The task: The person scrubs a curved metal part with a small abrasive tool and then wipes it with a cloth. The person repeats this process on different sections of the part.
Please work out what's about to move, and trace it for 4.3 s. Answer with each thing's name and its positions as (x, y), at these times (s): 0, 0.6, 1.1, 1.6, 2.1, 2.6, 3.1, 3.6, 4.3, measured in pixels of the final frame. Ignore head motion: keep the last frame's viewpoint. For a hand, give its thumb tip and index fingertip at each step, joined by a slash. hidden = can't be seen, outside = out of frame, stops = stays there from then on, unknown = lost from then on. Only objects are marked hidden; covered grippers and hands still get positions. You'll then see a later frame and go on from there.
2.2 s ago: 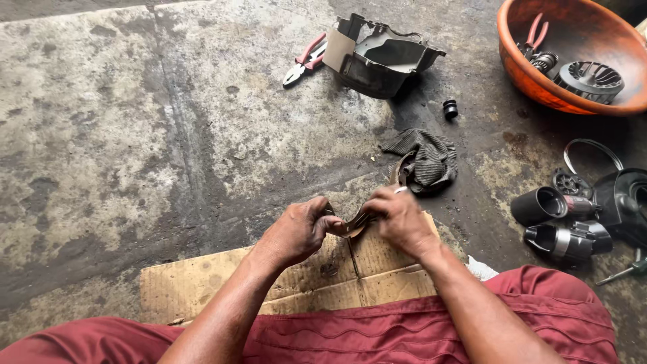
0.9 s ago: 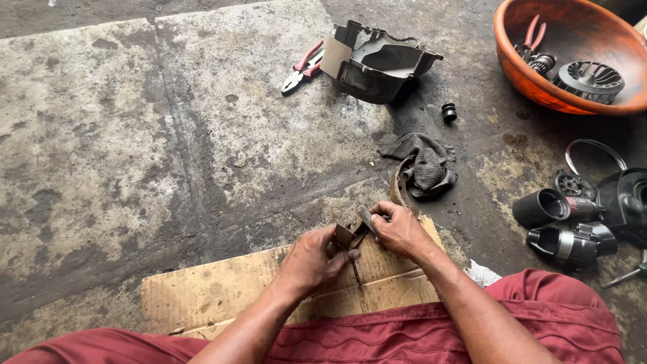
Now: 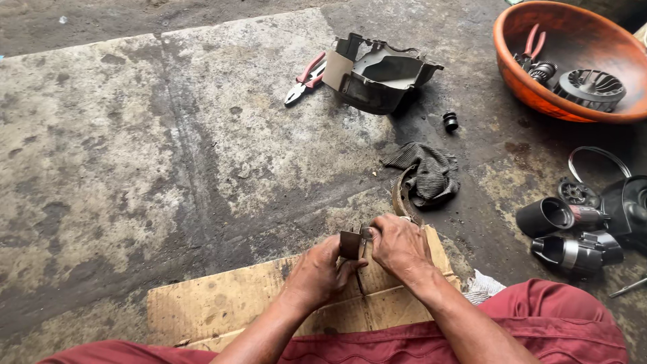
curved metal brake shoe: (352, 246) (352, 245) (347, 241) (349, 246) (339, 238) stops
small piece of sandpaper: (367, 235) (365, 233) (361, 229) (367, 228) (357, 226) (359, 227) (360, 235) (362, 230) (362, 230)
left hand: (364, 263)/(355, 247) (364, 263)/(359, 245) (359, 260)/(354, 245) (360, 264)/(350, 249) (352, 254)/(349, 239) (352, 255)/(346, 242) (349, 254)/(346, 240) stops
right hand: (371, 230)/(374, 230) (365, 235)/(373, 241) (365, 231)/(364, 229) (369, 226)/(369, 227) (361, 224)/(365, 222) (362, 222)/(366, 225) (365, 233)/(363, 230) stops

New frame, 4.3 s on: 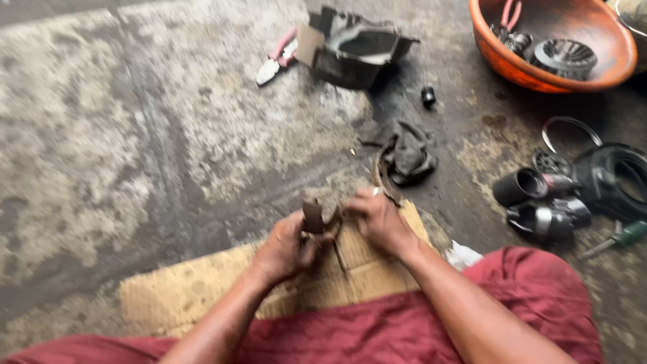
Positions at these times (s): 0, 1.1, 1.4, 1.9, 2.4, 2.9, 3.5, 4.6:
small piece of sandpaper: (345, 210) (340, 210) (332, 226) (334, 230) (342, 214) (352, 208) (343, 221) (346, 219)
right hand: (350, 218)/(343, 215) (346, 217)/(340, 212) (343, 225)/(337, 226) (342, 220)/(338, 225) (349, 218)/(343, 220) (365, 217)/(350, 206) (348, 221)/(348, 215) (353, 221)/(352, 218)

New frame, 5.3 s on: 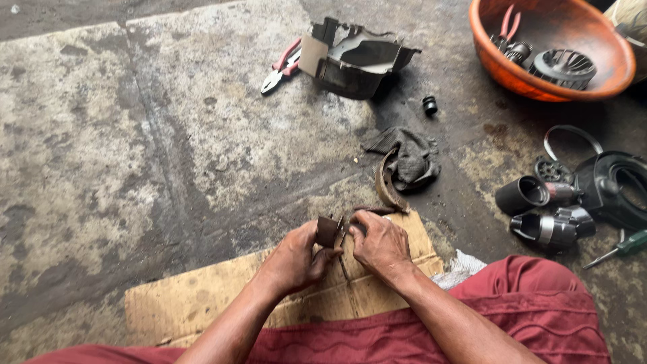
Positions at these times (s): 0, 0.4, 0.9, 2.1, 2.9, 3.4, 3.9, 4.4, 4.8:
curved metal brake shoe: (330, 233) (330, 230) (327, 230) (319, 222) (320, 227) (321, 231) (323, 233) (320, 229) (320, 228)
left hand: (338, 250)/(334, 233) (336, 251)/(334, 236) (336, 246)/(331, 233) (326, 243)/(319, 233) (329, 243)/(328, 231) (330, 243)/(332, 231) (328, 246)/(333, 234) (320, 244)/(323, 232) (331, 245)/(320, 239)
right hand: (353, 228)/(354, 220) (351, 222)/(352, 216) (349, 225)/(350, 221) (354, 216)/(348, 215) (358, 230)/(349, 224) (344, 231)/(345, 227) (342, 233)/(341, 230) (351, 230)/(348, 229) (346, 237)/(343, 232)

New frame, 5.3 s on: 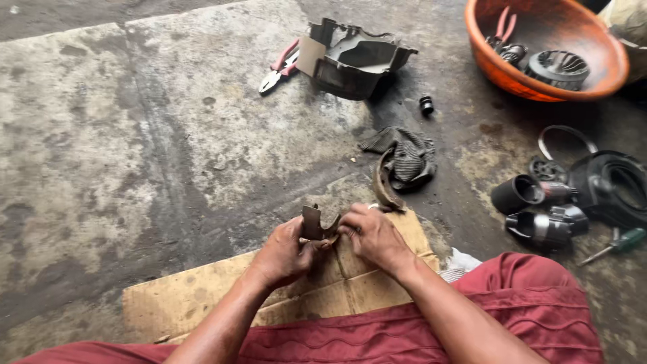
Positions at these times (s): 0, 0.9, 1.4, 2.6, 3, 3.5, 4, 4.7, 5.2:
small piece of sandpaper: (342, 227) (345, 216) (343, 229) (345, 227) (340, 240) (347, 228) (342, 223) (351, 217) (346, 214)
left hand: (319, 241)/(324, 228) (332, 244)/(334, 232) (334, 246)/(334, 230) (329, 243)/(330, 228) (331, 244)/(330, 232) (326, 242)/(330, 229) (326, 244)/(327, 231) (320, 237)/(321, 229) (315, 237)/(313, 232)
right hand: (343, 228)/(344, 225) (345, 232)/(350, 238) (348, 232)/(352, 236) (355, 235)/(350, 237) (344, 233)/(345, 232) (349, 237)/(348, 235) (344, 232)/(347, 232) (355, 221)/(354, 220) (360, 220)/(342, 213)

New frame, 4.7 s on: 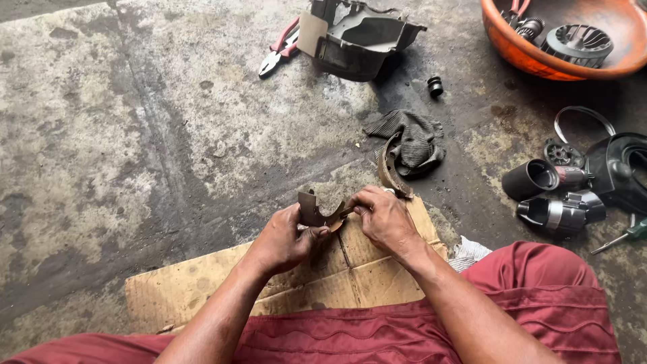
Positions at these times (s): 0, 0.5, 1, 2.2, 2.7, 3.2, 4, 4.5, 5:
small piece of sandpaper: (349, 208) (345, 206) (337, 214) (342, 204) (337, 216) (347, 205) (336, 219) (336, 216) (338, 210)
right hand: (353, 212)/(352, 211) (358, 211)/(339, 204) (355, 211)/(340, 215) (350, 211)/(340, 206) (349, 211)/(340, 210) (360, 209)/(348, 201) (350, 212)/(340, 216) (349, 218)/(340, 215) (354, 215)/(349, 218)

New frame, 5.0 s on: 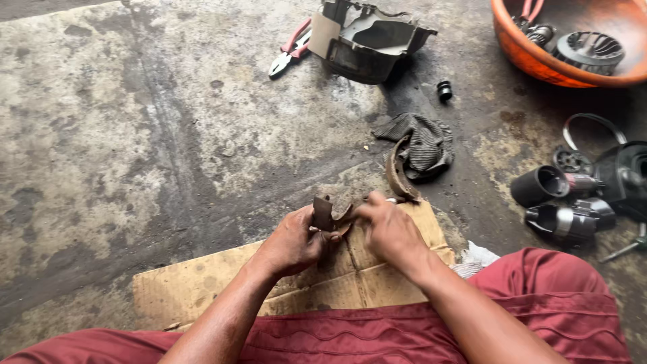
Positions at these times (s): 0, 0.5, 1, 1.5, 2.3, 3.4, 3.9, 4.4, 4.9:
curved metal brake shoe: (329, 217) (327, 216) (329, 217) (330, 195) (338, 205) (335, 209) (339, 203) (339, 217) (339, 219)
small piece of sandpaper: (354, 211) (354, 210) (355, 213) (374, 196) (374, 196) (374, 196) (374, 196) (385, 183) (354, 216)
white striped cloth: (473, 260) (473, 260) (473, 260) (453, 251) (432, 215) (413, 212) (446, 249) stops
left hand: (328, 233)/(330, 223) (325, 233)/(333, 220) (328, 234)/(335, 225) (339, 208)/(331, 195) (343, 223)/(344, 203) (345, 226)/(345, 215) (338, 215)/(338, 200) (346, 233)/(337, 217) (350, 236)/(337, 221)
right hand: (367, 216)/(361, 220) (387, 215)/(356, 210) (376, 217)/(362, 212) (465, 237)/(465, 236) (382, 208)/(380, 201) (380, 224)/(367, 220) (415, 213)/(426, 203) (393, 193)/(387, 187) (360, 220)/(357, 209)

